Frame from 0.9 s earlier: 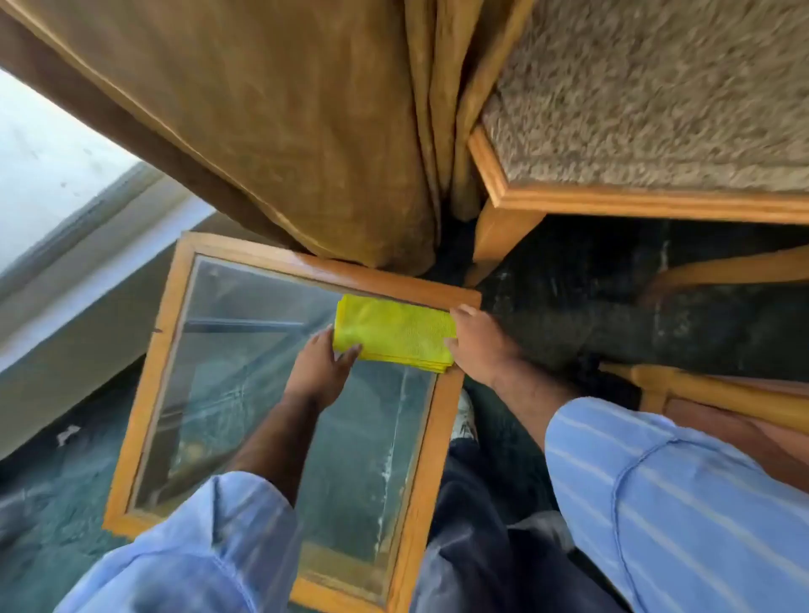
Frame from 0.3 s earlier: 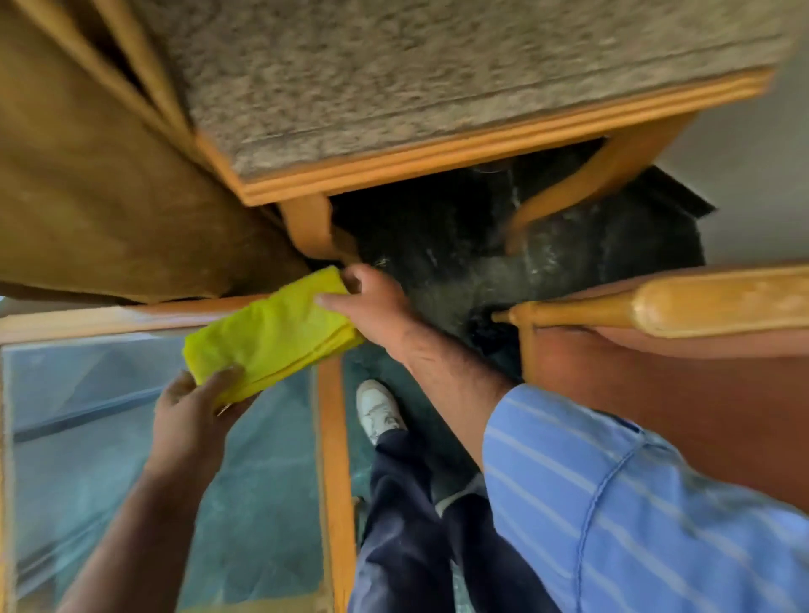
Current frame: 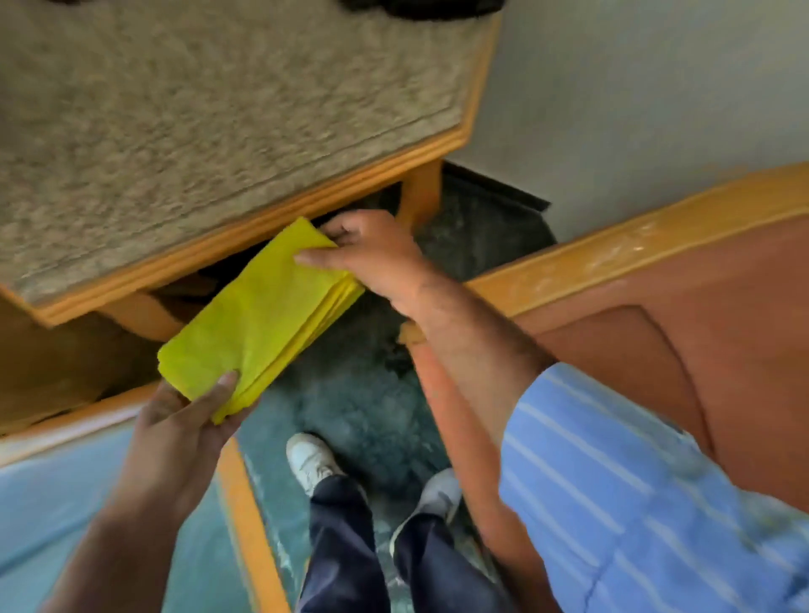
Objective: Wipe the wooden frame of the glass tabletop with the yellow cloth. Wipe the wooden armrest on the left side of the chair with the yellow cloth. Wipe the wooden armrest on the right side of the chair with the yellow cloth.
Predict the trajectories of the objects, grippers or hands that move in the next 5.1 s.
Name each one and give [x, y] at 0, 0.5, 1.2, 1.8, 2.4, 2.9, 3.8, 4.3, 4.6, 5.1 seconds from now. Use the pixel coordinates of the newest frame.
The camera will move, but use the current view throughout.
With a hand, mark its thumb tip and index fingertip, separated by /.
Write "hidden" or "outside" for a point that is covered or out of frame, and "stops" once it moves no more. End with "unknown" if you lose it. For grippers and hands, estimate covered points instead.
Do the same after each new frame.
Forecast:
folded yellow cloth: [260, 319] [586, 267] [538, 282] [580, 253] [599, 247] [652, 246] outside outside outside outside
left hand: [233, 366]/[245, 338] [525, 290]/[518, 288] [530, 332]/[544, 282] [556, 308]/[577, 261] [608, 286]/[629, 239] [680, 196]/[653, 158] outside outside outside outside
right hand: [321, 254]/[328, 242] [649, 243]/[658, 211] [736, 182]/[760, 152] [751, 177]/[753, 154] [752, 177]/[752, 156] [759, 248]/[769, 253] [798, 352]/[772, 345] outside outside outside

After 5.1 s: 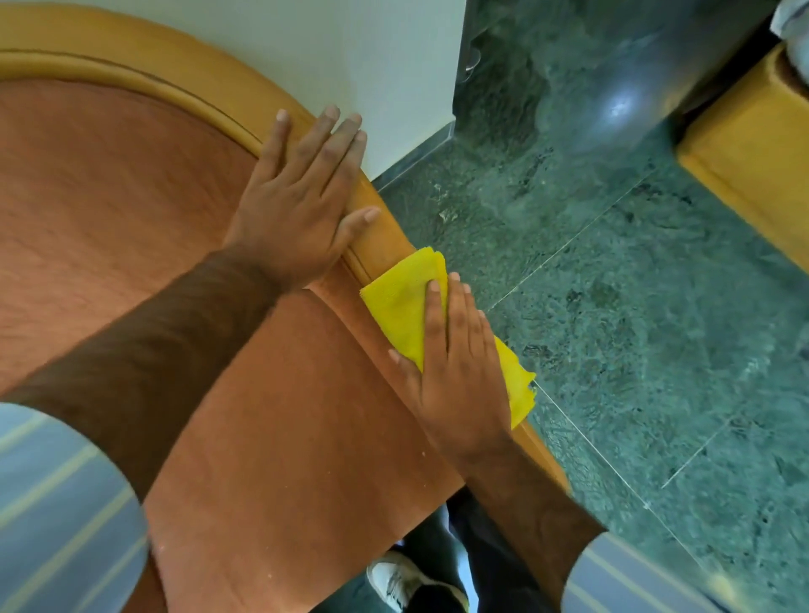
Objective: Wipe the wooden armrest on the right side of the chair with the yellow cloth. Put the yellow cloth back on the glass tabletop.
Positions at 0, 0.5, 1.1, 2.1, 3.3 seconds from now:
folded yellow cloth: [442, 335] [434, 312] [475, 385] [324, 263] outside
left hand: [373, 203]/[350, 132] [372, 202]/[353, 128] [375, 203]/[352, 129] [205, 263]/[185, 259] outside
right hand: [395, 347]/[443, 288] [403, 334]/[441, 278] [425, 378]/[460, 324] [389, 271]/[392, 250] outside

